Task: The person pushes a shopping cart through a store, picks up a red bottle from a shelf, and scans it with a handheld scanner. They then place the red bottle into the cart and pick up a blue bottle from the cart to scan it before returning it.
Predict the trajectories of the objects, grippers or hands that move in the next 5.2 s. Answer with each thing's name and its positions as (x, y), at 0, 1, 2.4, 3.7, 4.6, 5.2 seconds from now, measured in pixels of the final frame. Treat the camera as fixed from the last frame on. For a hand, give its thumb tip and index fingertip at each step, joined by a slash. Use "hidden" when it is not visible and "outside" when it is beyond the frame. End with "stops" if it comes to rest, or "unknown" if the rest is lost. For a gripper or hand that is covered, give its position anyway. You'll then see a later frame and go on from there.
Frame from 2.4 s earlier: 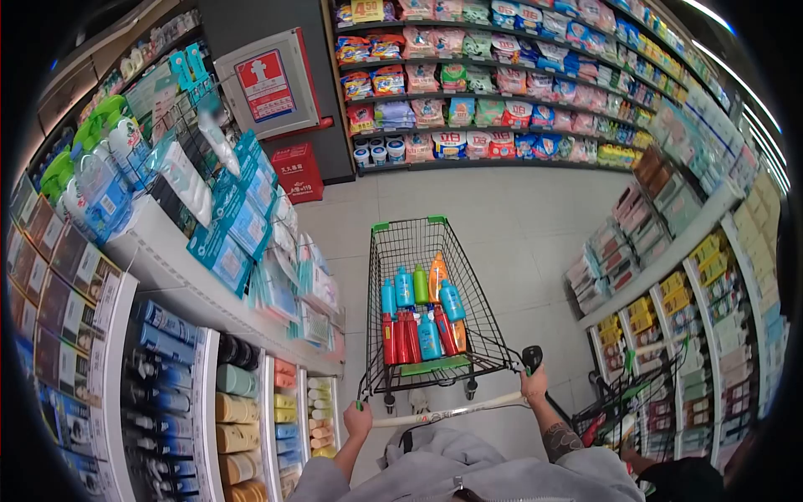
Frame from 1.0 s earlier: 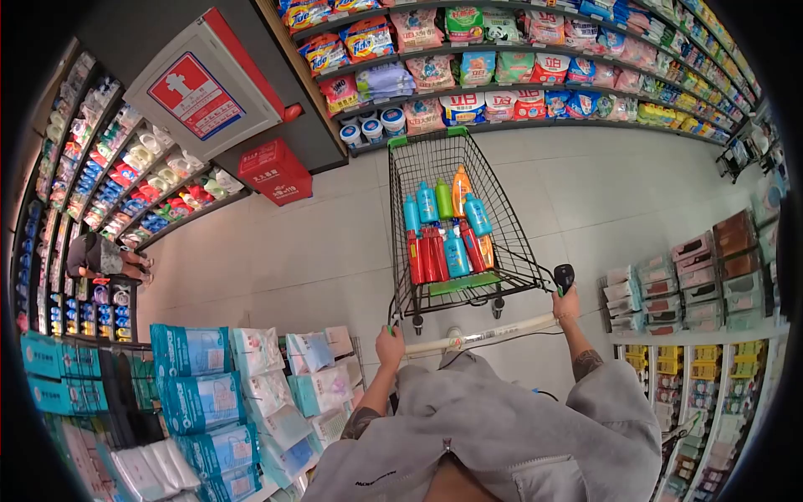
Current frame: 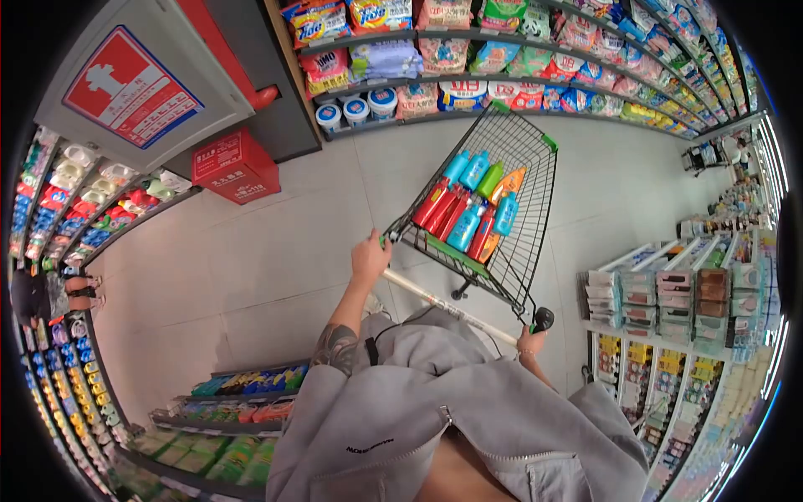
black wire shopping cart with green trim: (474, 220) (531, 161) (569, 151) (582, 257) (568, 363) (573, 406)
black handheld barcode scanner: (542, 320) (549, 277) (521, 230) (518, 305) (509, 397) (506, 440)
left hand: (387, 240)/(378, 238) (444, 139)/(436, 138) (522, 88)/(515, 87) (569, 172)/(562, 168) (584, 273)/(578, 267) (591, 337)/(587, 332)
right hand: (527, 325)/(539, 327) (536, 276)/(544, 286) (518, 213)/(514, 237) (518, 288)/(505, 305) (511, 387)/(500, 398) (512, 431)/(498, 440)

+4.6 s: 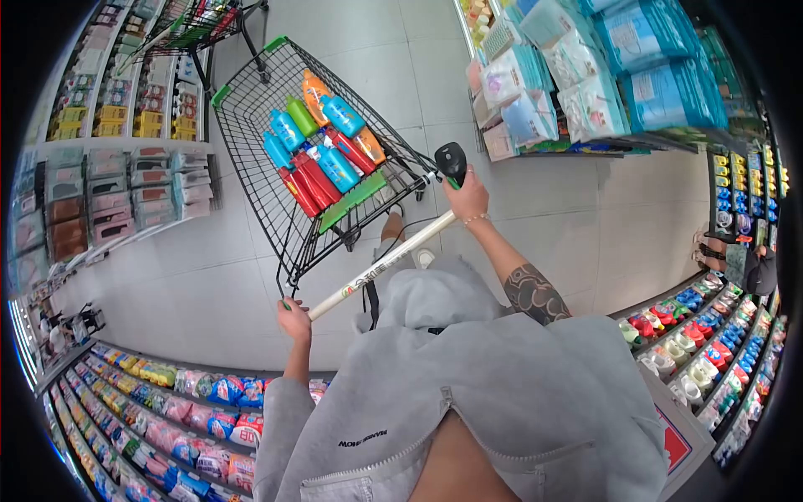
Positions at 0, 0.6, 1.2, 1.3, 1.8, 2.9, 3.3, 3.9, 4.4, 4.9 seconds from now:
black wire shopping cart with green trim: (324, 163) (307, 62) (337, 9) outside outside outside outside outside outside outside
black handheld barcode scanner: (450, 161) (456, 71) (449, 26) (446, 13) outside outside outside outside outside outside
left hand: (287, 297)/(295, 303) (269, 191)/(277, 201) (271, 97)/(276, 108) (271, 82)/(276, 92) (261, 27)/(262, 37) outside outside outside outside outside
right hand: (446, 180)/(464, 168) (447, 85)/(469, 81) (443, 33)/(459, 34) (440, 19)/(457, 20) outside outside outside outside outside outside

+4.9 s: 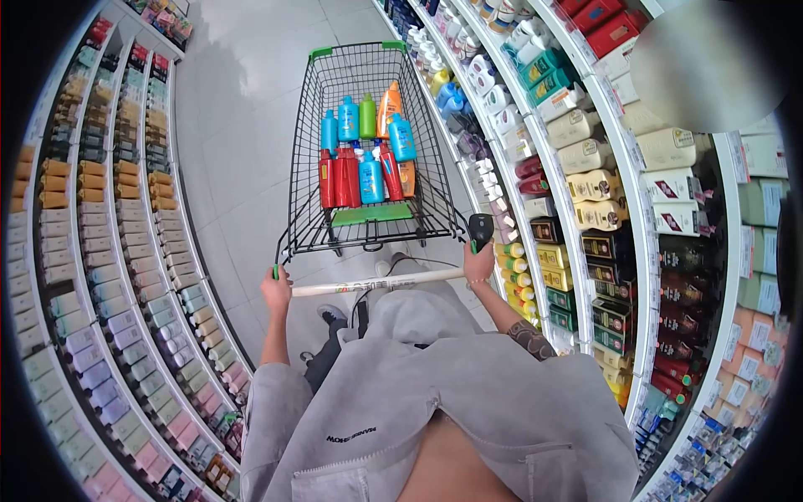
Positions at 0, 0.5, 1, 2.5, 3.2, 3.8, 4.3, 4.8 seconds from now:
black wire shopping cart with green trim: (366, 163) (332, 90) (307, 35) outside outside outside outside outside
black handheld barcode scanner: (481, 228) (447, 144) (414, 60) outside outside outside outside outside
left hand: (281, 265)/(284, 274) (248, 194)/(252, 206) (232, 134)/(235, 144) (214, 5)/(217, 10) outside outside outside outside
right hand: (469, 243)/(489, 238) (436, 157)/(453, 154) (405, 71)/(425, 68) outside outside outside outside outside

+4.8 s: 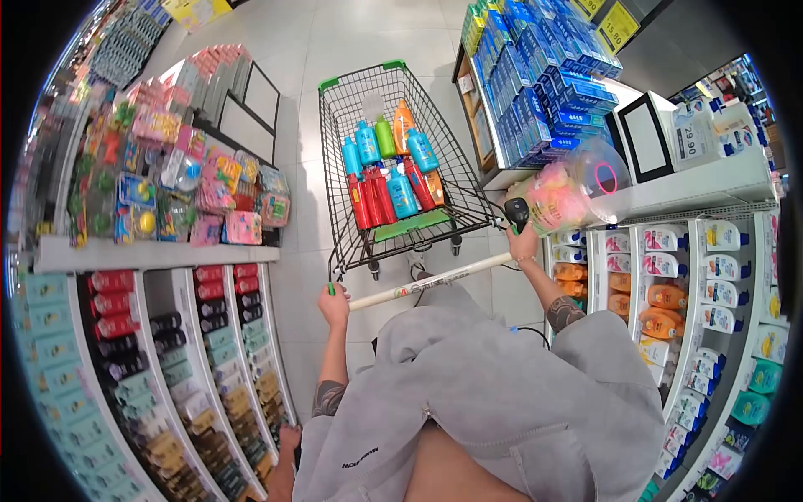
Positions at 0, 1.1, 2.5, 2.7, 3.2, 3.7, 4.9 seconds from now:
black wire shopping cart with green trim: (391, 178) (364, 65) (349, 24) (346, 23) (341, 18) (354, 12) (387, 1)
black handheld barcode scanner: (517, 211) (470, 106) (355, 83) (336, 83) (300, 84) (299, 79) (296, 50)
left hand: (336, 283)/(341, 288) (294, 126)/(298, 136) (268, 39)/(263, 46) (266, 35)/(261, 41) (272, 18)/(266, 22) (290, 3)/(285, 6) outside
right hand: (509, 226)/(525, 223) (460, 115)/(483, 112) (336, 86)/(352, 91) (318, 84)/(331, 92) (287, 83)/(292, 90) (286, 75)/(290, 87) (290, 43)/(285, 56)

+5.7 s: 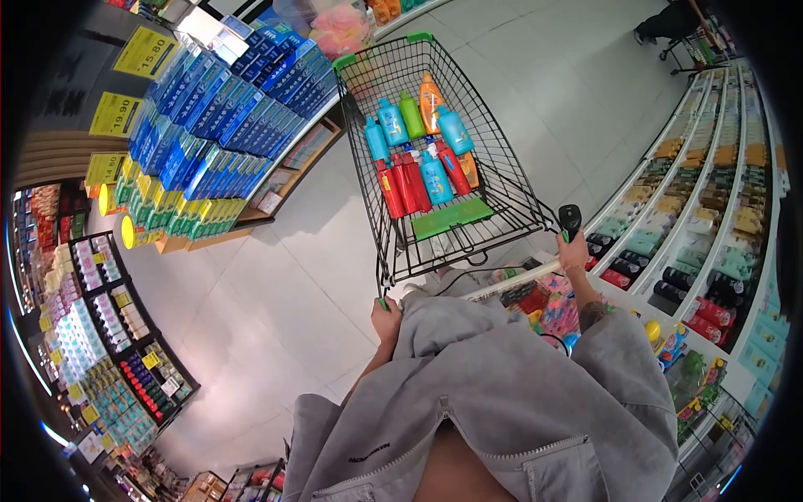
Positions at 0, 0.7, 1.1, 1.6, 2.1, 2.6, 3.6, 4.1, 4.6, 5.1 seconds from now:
black wire shopping cart with green trim: (427, 169) (432, 117) (428, 81) (416, 19) outside outside outside stops
black handheld barcode scanner: (570, 218) (548, 194) (528, 152) (518, 90) (520, 80) (569, 31) (562, 16) outside (521, 1) outside
left hand: (392, 297)/(392, 305) (339, 227)/(342, 238) (313, 160)/(313, 168) (317, 69)/(310, 63) (484, 58)/(470, 64) (454, 40)/(440, 48) outside outside outside outside
right hand: (566, 235)/(582, 228) (538, 210)/(552, 207) (517, 165)/(532, 165) (503, 98)/(524, 103) (513, 83)/(524, 94) (572, 40)/(575, 40) (563, 19)/(568, 24) outside (526, 6)/(529, 9) outside

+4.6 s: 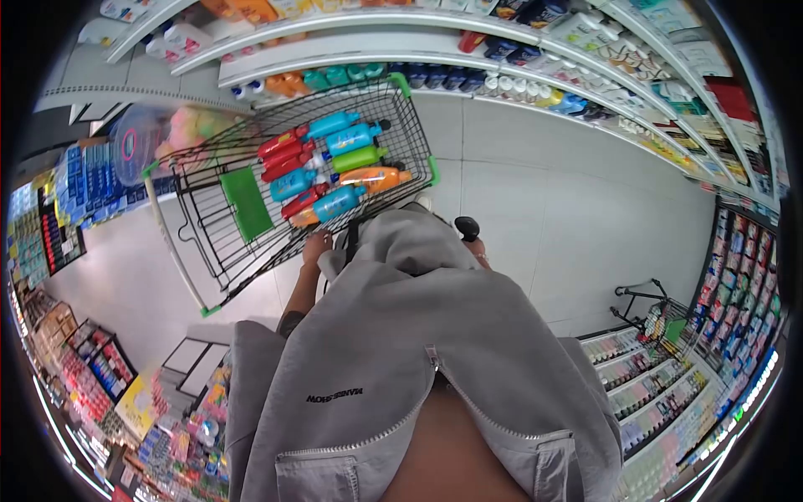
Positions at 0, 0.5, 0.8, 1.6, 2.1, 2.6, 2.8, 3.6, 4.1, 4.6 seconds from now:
black handheld barcode scanner: (467, 228) (463, 221) (465, 221) (468, 221) (467, 221) (468, 221) (470, 221) (469, 221) (478, 226) (465, 265)
left hand: (330, 236)/(329, 234) (332, 230)/(331, 231) (334, 232)/(334, 230) (338, 232)/(336, 230) (338, 232)/(337, 230) (338, 231)/(337, 228) (338, 231)/(338, 228) (339, 230)/(339, 228) (330, 225)/(329, 223) (307, 200)/(305, 190)
right hand: (457, 241)/(462, 243) (460, 236)/(461, 240) (463, 238)/(463, 241) (495, 277)/(491, 280) (509, 299)/(504, 302) (572, 318)/(570, 319) (597, 310)/(597, 309) (532, 270)/(534, 270) (464, 240)/(470, 241) (456, 278)/(468, 275)

